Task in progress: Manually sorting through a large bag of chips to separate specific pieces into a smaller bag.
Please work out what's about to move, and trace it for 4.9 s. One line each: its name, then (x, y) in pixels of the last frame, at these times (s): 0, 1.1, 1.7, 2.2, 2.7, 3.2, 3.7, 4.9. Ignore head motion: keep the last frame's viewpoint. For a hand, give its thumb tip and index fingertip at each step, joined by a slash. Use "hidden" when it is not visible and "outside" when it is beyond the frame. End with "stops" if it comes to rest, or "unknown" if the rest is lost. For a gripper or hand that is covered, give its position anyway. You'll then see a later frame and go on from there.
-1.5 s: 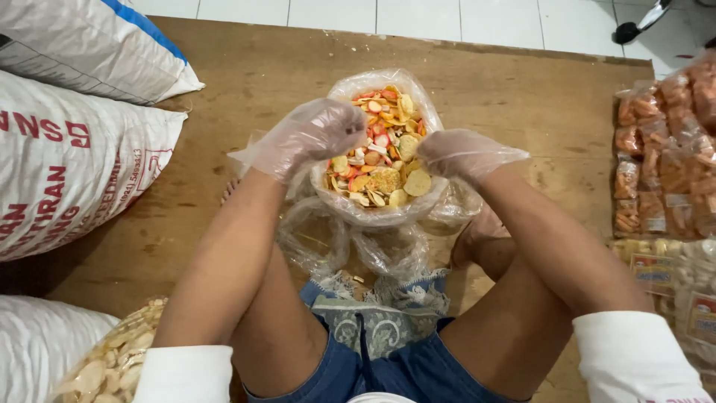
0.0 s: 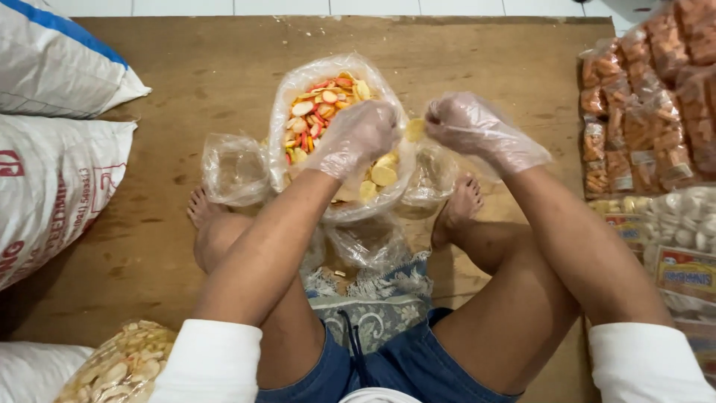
pale yellow round chip: (415, 130) (431, 176) (431, 176) (431, 176) hidden hidden hidden hidden
orange-yellow round chip: hidden hidden (388, 115) (412, 122) (426, 180) stops
left hand: (392, 136)/(388, 140) (362, 122)/(363, 118) (382, 119)/(381, 128) (381, 116)/(392, 108) (389, 117)/(392, 113) (392, 111)/(379, 112) (365, 140)/(366, 148) (374, 152)/(376, 156)
right hand: (424, 129)/(435, 133) (402, 146)/(402, 141) (392, 119)/(396, 122) (423, 123)/(431, 127) (447, 136)/(453, 142) (379, 106)/(393, 118) (384, 125)/(382, 119) (407, 156)/(404, 148)

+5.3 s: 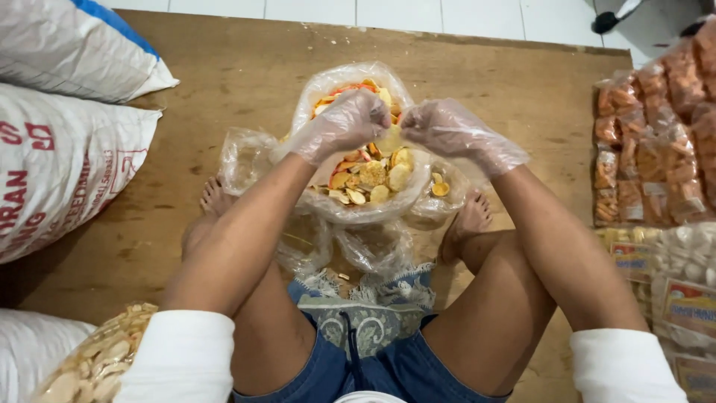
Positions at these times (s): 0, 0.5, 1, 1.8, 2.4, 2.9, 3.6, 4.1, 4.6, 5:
pale yellow round chip: (389, 140) (424, 150) hidden hidden hidden hidden hidden hidden hidden hidden
large yellow chip: hidden hidden hidden (393, 138) (435, 133) (439, 188) (439, 188) (439, 188) (439, 188) hidden
left hand: (382, 135)/(386, 132) (376, 165)/(367, 161) (379, 160)/(381, 165) (380, 143)/(379, 142) (389, 175)/(380, 183) (384, 178)/(374, 179) (377, 186)/(374, 187) (394, 161)/(394, 158) (387, 168)/(386, 168) (393, 174)/(390, 176)
right hand: (404, 140)/(406, 139) (435, 151)/(441, 150) (482, 154)/(482, 157) (402, 150)/(399, 140) (443, 148)/(440, 140) (470, 157)/(476, 158) (437, 163)/(439, 160) (415, 159)/(411, 152) (456, 156)/(459, 151) (470, 163)/(472, 155)

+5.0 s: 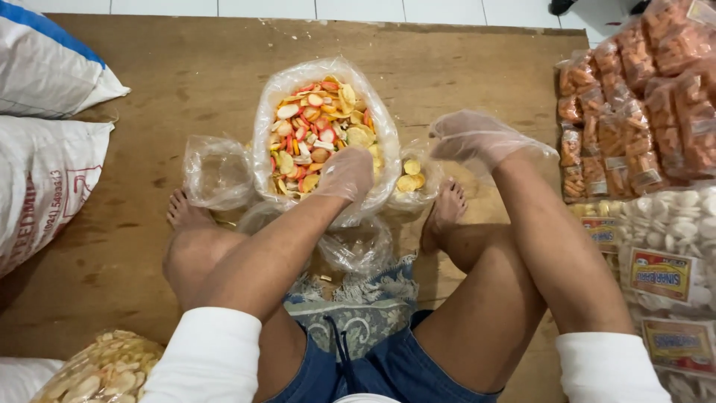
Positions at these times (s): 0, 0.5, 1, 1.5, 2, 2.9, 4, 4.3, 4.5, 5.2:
yellow oval chip: hidden hidden hidden hidden hidden (419, 144) (414, 170) (414, 170) (414, 170) hidden
left hand: (363, 173)/(360, 175) (364, 177)/(356, 173) (377, 156)/(377, 150) (358, 173)/(357, 175) (359, 169)/(358, 173) (369, 166)/(364, 157) (378, 162)/(374, 161) (375, 155)/(374, 157) (378, 161)/(377, 161) (357, 157)/(356, 153)
right hand: (437, 157)/(439, 148) (416, 157)/(411, 144) (398, 143)/(393, 139) (434, 138)/(433, 135) (414, 158)/(408, 148) (429, 145)/(433, 147) (448, 143)/(445, 147) (441, 148)/(440, 151) (430, 153)/(429, 154) (400, 157)/(404, 156)

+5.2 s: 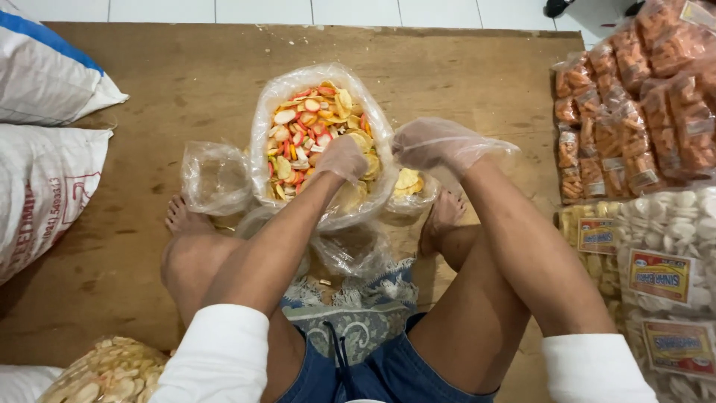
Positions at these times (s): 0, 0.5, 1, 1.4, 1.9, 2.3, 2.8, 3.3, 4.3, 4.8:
yellow round chip: hidden (395, 138) (416, 176) hidden hidden hidden hidden hidden hidden hidden
golden round chip: hidden hidden hidden hidden hidden (361, 138) (392, 135) (418, 161) hidden hidden
left hand: (356, 161)/(356, 156) (378, 144)/(379, 141) (369, 165)/(360, 163) (361, 158)/(357, 159) (358, 141)/(361, 143) (353, 129)/(353, 138) (344, 134)/(342, 135) (352, 140)/(348, 145) (369, 150)/(368, 146) (349, 144)/(348, 140)
right hand: (400, 161)/(403, 159) (406, 136)/(410, 139) (448, 156)/(447, 145) (411, 151)/(411, 143) (381, 140)/(383, 140) (368, 137)/(379, 138) (405, 131)/(412, 134) (450, 140)/(448, 143) (385, 146)/(384, 138) (376, 134)/(382, 135)

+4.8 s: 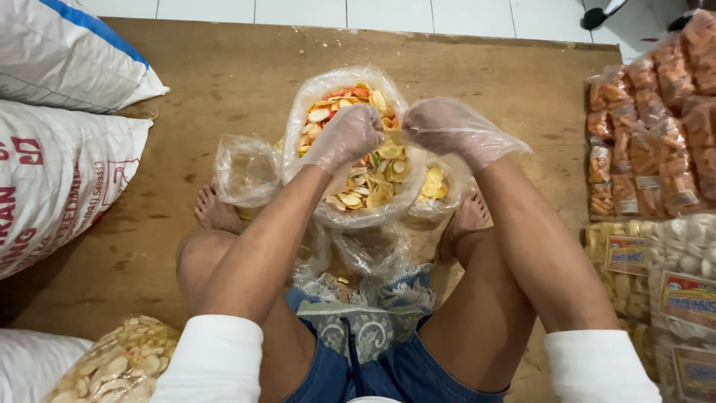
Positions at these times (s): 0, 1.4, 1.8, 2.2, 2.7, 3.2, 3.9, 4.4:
left hand: (381, 143)/(380, 139) (395, 162)/(389, 165) (389, 152)/(394, 147) (379, 174)/(381, 159) (342, 169)/(341, 157) (355, 146)/(353, 150) (364, 145)/(357, 143) (371, 182)/(373, 173)
right hand: (409, 136)/(414, 137) (455, 156)/(452, 155) (406, 157)/(409, 148) (395, 174)/(395, 168) (406, 221)/(407, 218) (404, 201)/(416, 193) (401, 186)/(408, 181) (397, 187)/(406, 188)

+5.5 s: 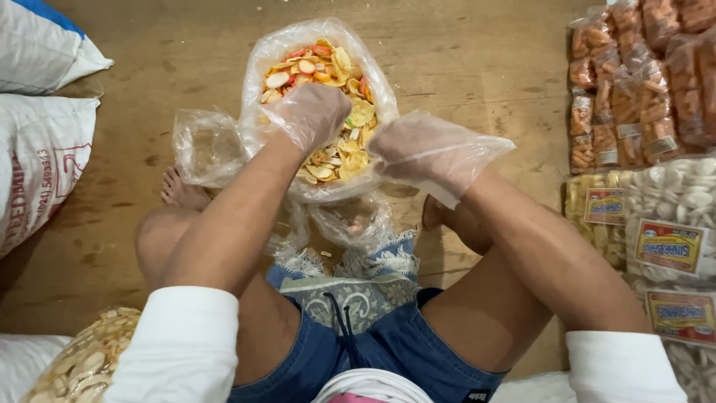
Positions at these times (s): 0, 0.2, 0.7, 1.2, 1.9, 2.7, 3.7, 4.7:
left hand: (328, 109)/(328, 117) (325, 117)/(327, 121) (337, 145)/(341, 140) (320, 129)/(317, 127) (330, 112)/(333, 128) (340, 118)/(338, 128) (355, 124)/(349, 130) (308, 131)/(306, 132)
right hand: (379, 171)/(390, 163) (378, 160)/(389, 147) (348, 151)/(352, 145) (382, 206)/(383, 192) (387, 181)/(388, 170) (386, 171)/(386, 155) (377, 140)/(386, 127) (379, 187)/(370, 173)

